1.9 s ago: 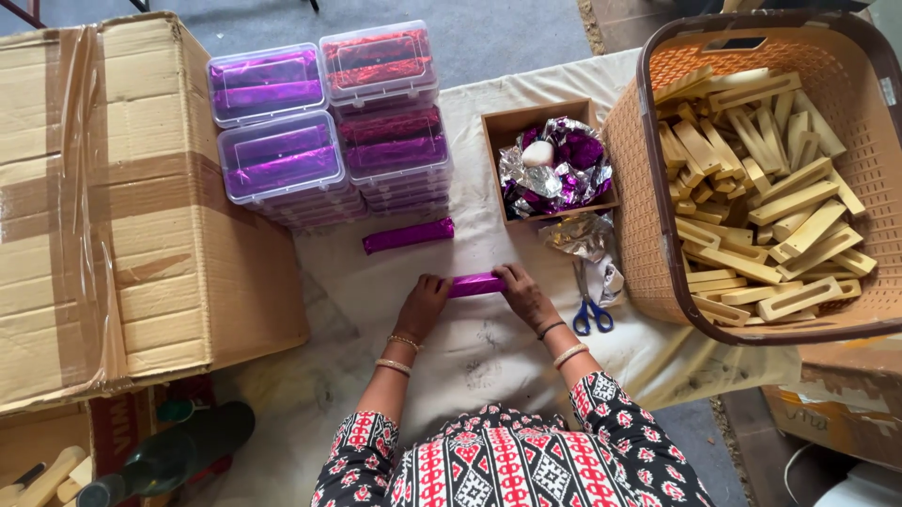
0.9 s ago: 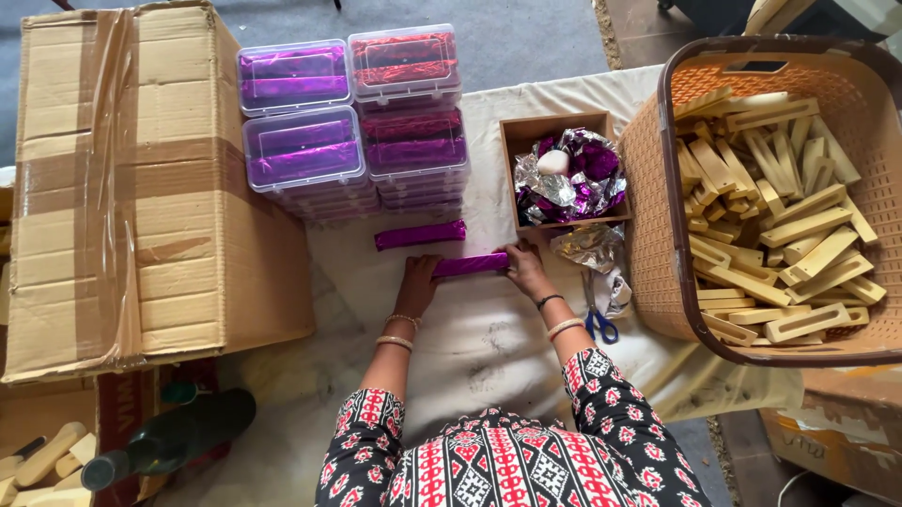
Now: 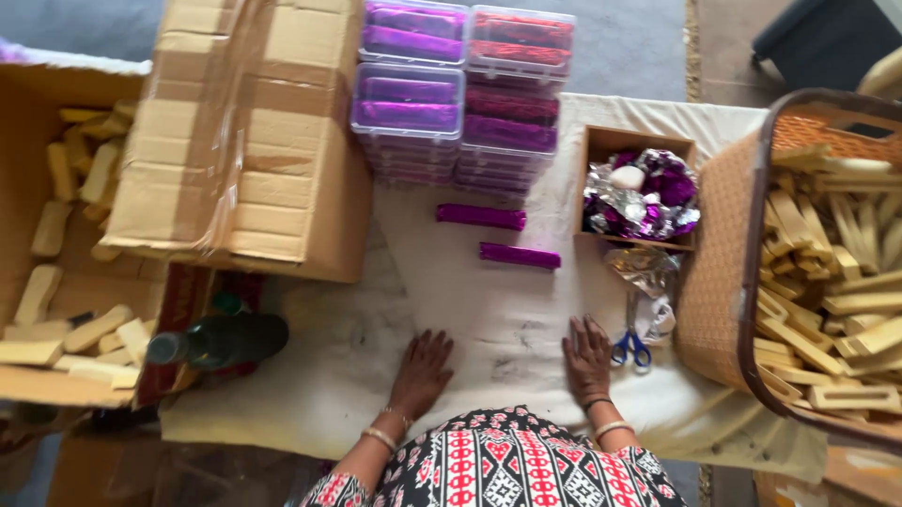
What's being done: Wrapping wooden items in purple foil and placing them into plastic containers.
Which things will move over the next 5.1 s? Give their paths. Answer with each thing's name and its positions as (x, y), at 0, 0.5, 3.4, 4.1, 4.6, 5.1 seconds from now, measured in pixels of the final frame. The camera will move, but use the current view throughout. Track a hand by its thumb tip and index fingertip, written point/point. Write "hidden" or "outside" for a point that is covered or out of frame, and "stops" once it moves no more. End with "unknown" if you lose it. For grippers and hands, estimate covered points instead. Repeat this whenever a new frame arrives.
left hand: (449, 373)/(448, 340) (393, 412)/(389, 387) unknown
right hand: (566, 341)/(573, 318) (566, 337)/(575, 316) (590, 350)/(606, 324) (568, 348)/(578, 319) (560, 355)/(568, 326) (572, 358)/(580, 330)

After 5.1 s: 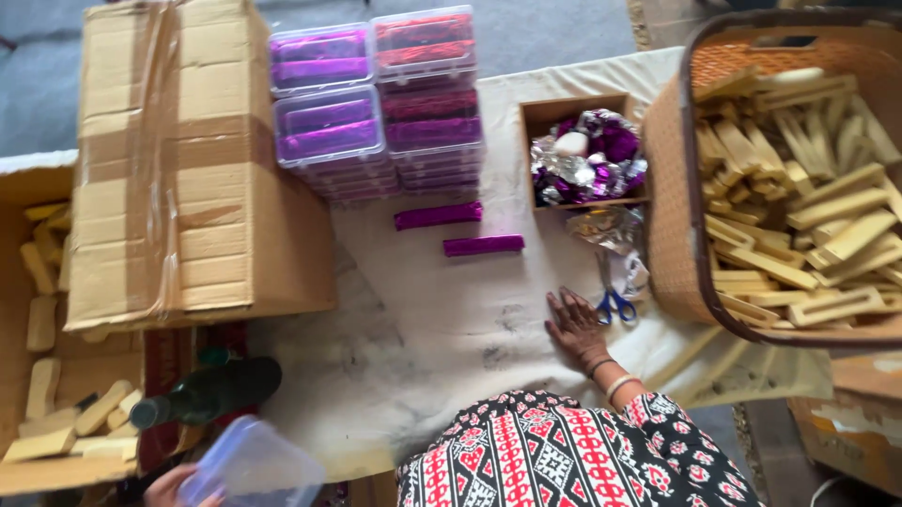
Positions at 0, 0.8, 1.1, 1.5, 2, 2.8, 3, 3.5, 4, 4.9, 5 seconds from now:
clear plastic container with hinged lid: hidden (470, 321) (471, 303) (490, 298) (492, 302) (472, 283) (468, 282) (469, 281) (465, 284) stops
white wiping cloth: (634, 273) (612, 274) (581, 274) (477, 297) (480, 322) (553, 280) (602, 241) stops
right hand: (548, 320)/(550, 292) (618, 282)/(611, 274) (593, 282)/(591, 269) (492, 310)/(481, 296) (496, 328)/(480, 316) (558, 289)/(562, 270) (610, 253)/(607, 233) (499, 309)/(491, 271) (490, 310)/(506, 259) (506, 304)/(500, 269) (512, 282)/(507, 258)

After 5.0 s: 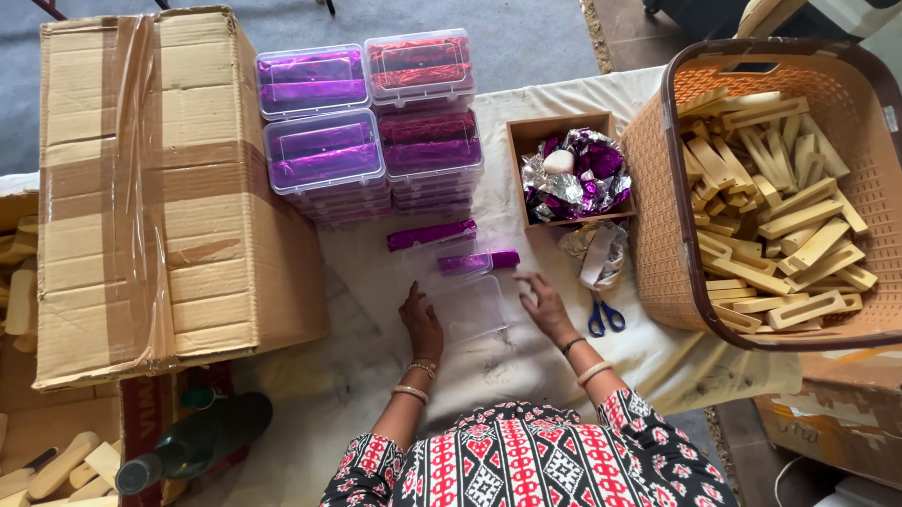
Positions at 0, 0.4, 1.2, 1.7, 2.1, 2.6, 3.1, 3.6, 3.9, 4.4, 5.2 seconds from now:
purple foil-wrapped bar: (478, 262) (475, 260) (512, 281) (460, 290) (460, 287) (463, 288) (460, 290) (461, 285) stops
left hand: (432, 310)/(416, 282) (427, 311)/(412, 282) (435, 294)/(420, 273) (453, 304)/(444, 283) (440, 303)/(445, 282) (438, 301)/(443, 283) (458, 311)/(441, 283) (453, 301)/(442, 283) (443, 299)/(443, 283) (442, 298)/(446, 284) (453, 306)/(443, 285)
right hand: (519, 299)/(513, 275) (491, 267)/(488, 249) (533, 297)/(534, 276) (483, 293)/(476, 281) (481, 285)/(473, 273) (484, 292)/(473, 274) (483, 287)/(476, 271) (481, 278)/(474, 267) (483, 285)/(477, 269) (484, 279)/(483, 271) (494, 281)/(496, 263)

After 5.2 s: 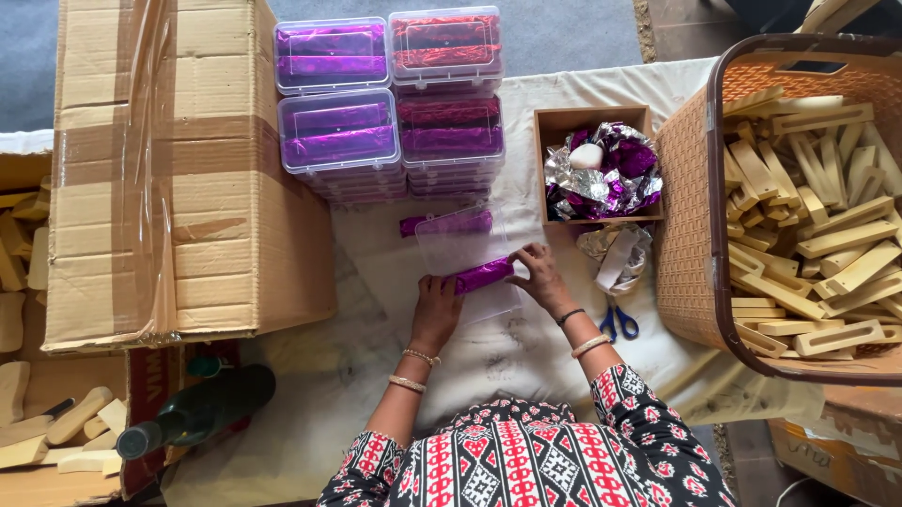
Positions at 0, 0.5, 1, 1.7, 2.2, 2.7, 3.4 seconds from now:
purple foil-wrapped bar: (445, 224) (445, 224) (445, 224) (445, 224) (455, 230) (406, 256) (404, 307)
left hand: (462, 302)/(454, 280) (445, 301)/(451, 274) (437, 304)/(448, 271) (420, 276)/(411, 258) (416, 239)/(433, 216) (392, 280)/(383, 263) (394, 340)/(382, 324)
right hand: (506, 279)/(510, 261) (505, 276)/(503, 256) (509, 277)/(505, 255) (523, 252)/(524, 241) (531, 259)/(532, 249) (555, 277)/(555, 269) (518, 288)/(510, 267)

